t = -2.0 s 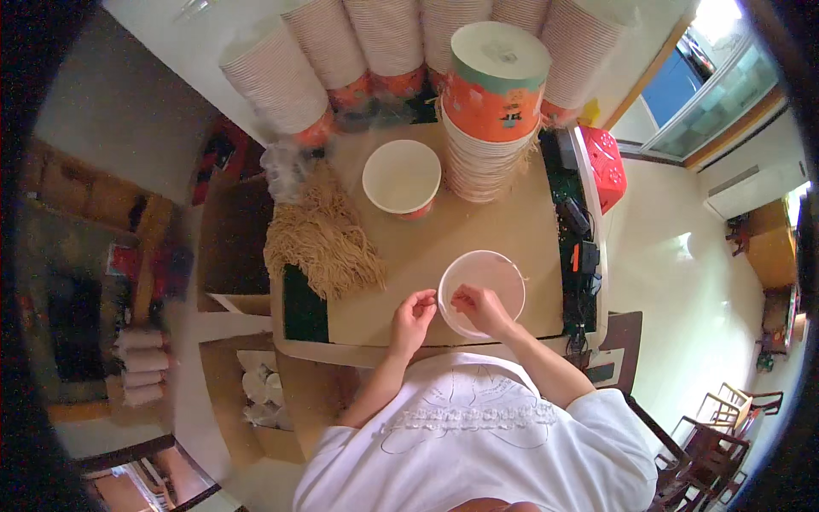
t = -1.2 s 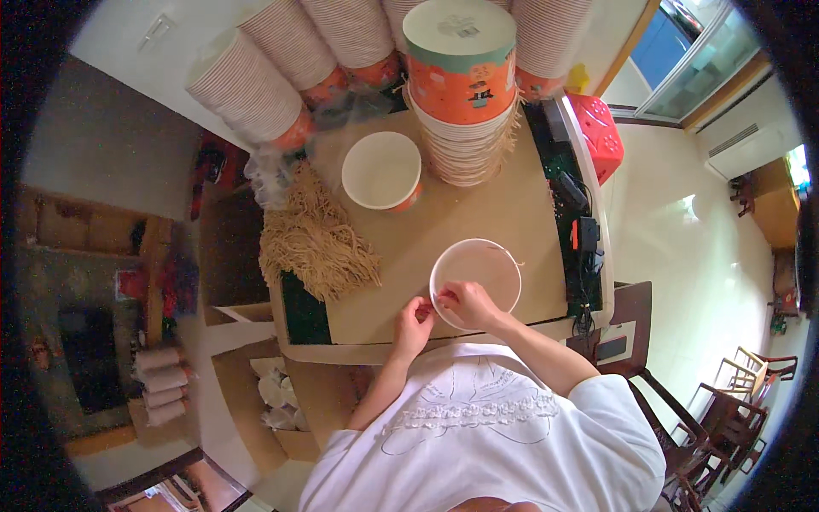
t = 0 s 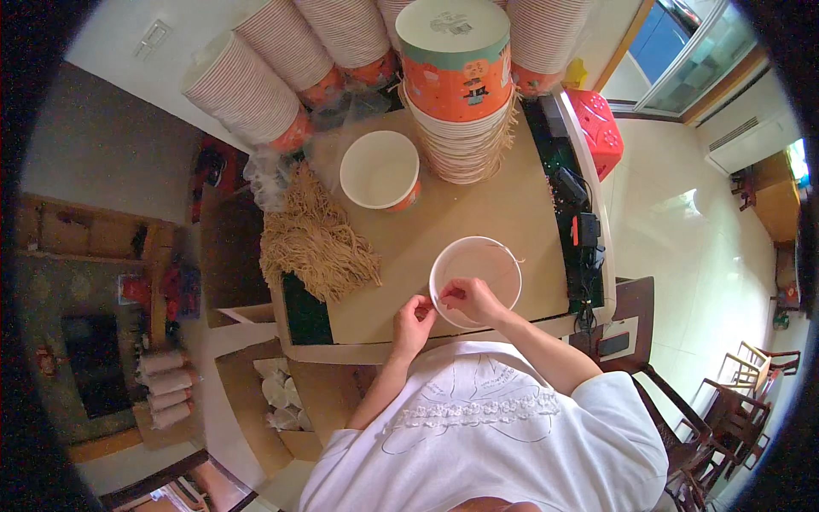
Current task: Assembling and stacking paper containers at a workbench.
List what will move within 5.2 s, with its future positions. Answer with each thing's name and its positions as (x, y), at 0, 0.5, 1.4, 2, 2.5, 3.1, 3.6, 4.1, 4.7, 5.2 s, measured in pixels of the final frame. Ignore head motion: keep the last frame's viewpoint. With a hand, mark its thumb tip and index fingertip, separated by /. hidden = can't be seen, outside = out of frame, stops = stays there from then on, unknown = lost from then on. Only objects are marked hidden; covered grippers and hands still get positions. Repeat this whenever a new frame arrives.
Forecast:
orange and green paper bucket with white interior: (476, 279) (477, 280) (480, 281) (478, 276) (468, 291) (478, 302) (486, 299) stops
tan twine handle string: (442, 298) (441, 300) (443, 302) (445, 293) (448, 257) (468, 257) (476, 260) (468, 260) (473, 250) (475, 250)
left hand: (435, 308)/(430, 304) (434, 309)/(431, 303) (409, 310)/(404, 309) (436, 284)/(439, 282) (425, 264)/(421, 267) (467, 244)/(467, 244) (470, 266)/(464, 261) (462, 249)/(464, 254) (478, 254)/(477, 254) (475, 254)/(473, 254)
right hand: (448, 302)/(445, 298) (448, 303)/(445, 299) (454, 306)/(452, 296) (452, 295)/(437, 281) (473, 253)/(464, 236) (467, 261)/(466, 254) (487, 250)/(484, 251) (479, 257)/(476, 254) (479, 245)/(479, 246) (474, 241)/(480, 248)

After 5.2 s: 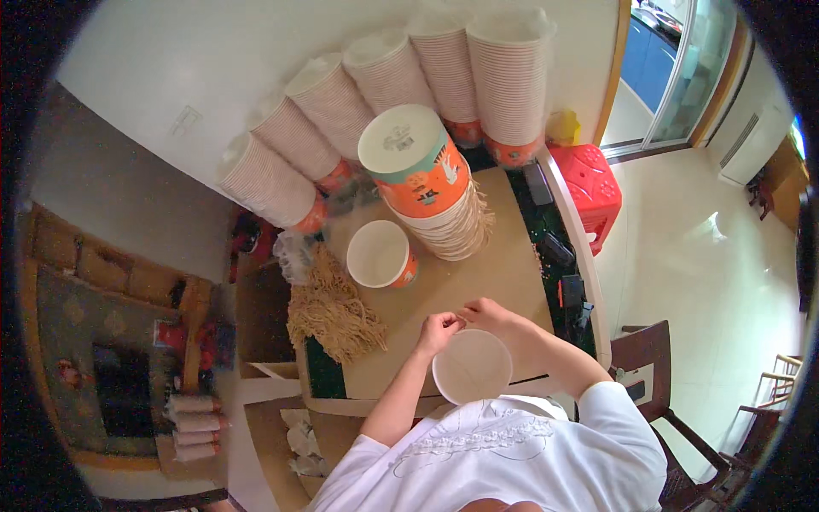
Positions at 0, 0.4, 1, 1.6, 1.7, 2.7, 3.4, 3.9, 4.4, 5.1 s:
tan twine handle string: (462, 320) (460, 326) (450, 334) (452, 328) stops
left hand: (462, 323)/(461, 323) (459, 321)/(455, 321) (435, 335)/(435, 334) (447, 332)/(449, 328) (447, 332)/(449, 329) (442, 325)/(446, 325) (443, 328)/(446, 326) stops
right hand: (460, 312)/(468, 317) (468, 318)/(470, 319) (461, 325)/(460, 324) (458, 320)/(457, 322) (458, 321)/(457, 322) (453, 325)/(455, 323) stops

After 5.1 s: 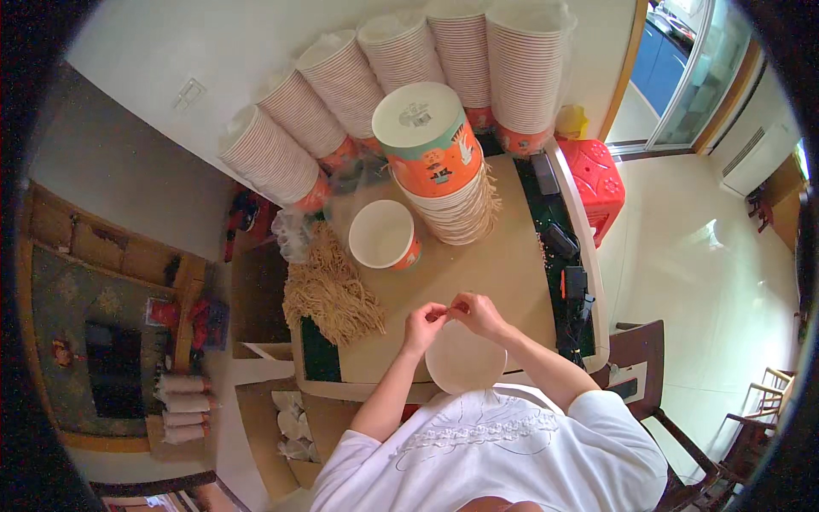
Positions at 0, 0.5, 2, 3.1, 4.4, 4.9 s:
left hand: (449, 316)/(446, 309) (444, 315)/(444, 311) (441, 315)/(442, 315) (443, 317)/(445, 313) (440, 310)/(442, 311) (418, 306)/(421, 308)

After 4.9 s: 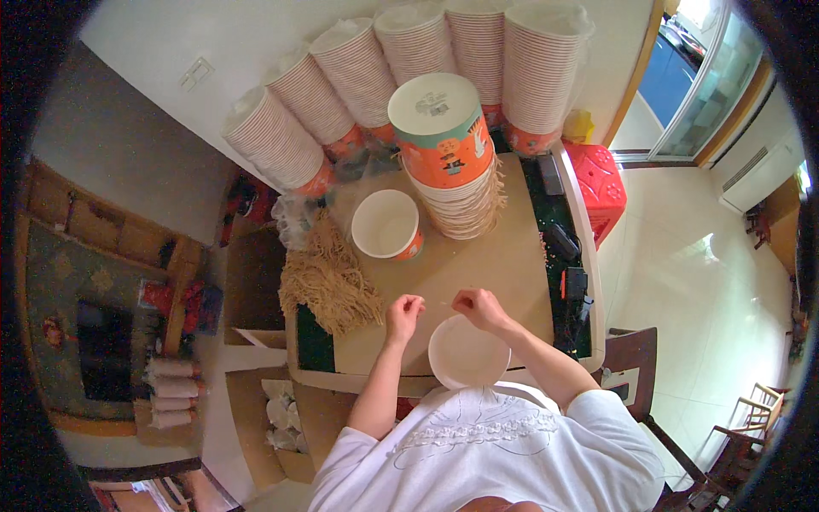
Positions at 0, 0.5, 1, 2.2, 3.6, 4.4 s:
tan twine handle string: (444, 303) (446, 307) (455, 304) (460, 312) stops
left hand: (419, 298)/(421, 300) (440, 302)/(438, 301) (447, 300)/(447, 301) (452, 308)/(454, 311) (447, 300)/(445, 301) (448, 302)/(446, 302)

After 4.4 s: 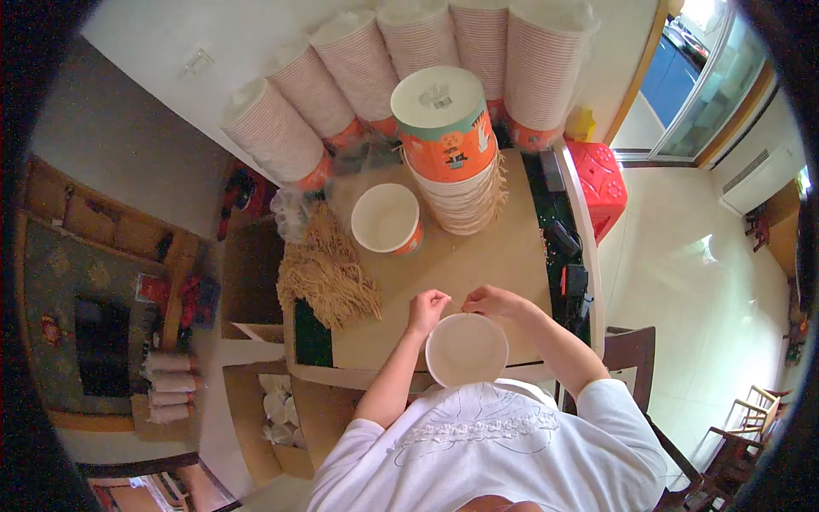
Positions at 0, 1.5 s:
orange and green paper bucket with white interior: (466, 351) (480, 87)
left hand: (448, 297)/(445, 297) (391, 314)/(377, 299)
right hand: (463, 308)/(464, 312) (585, 133)/(603, 55)

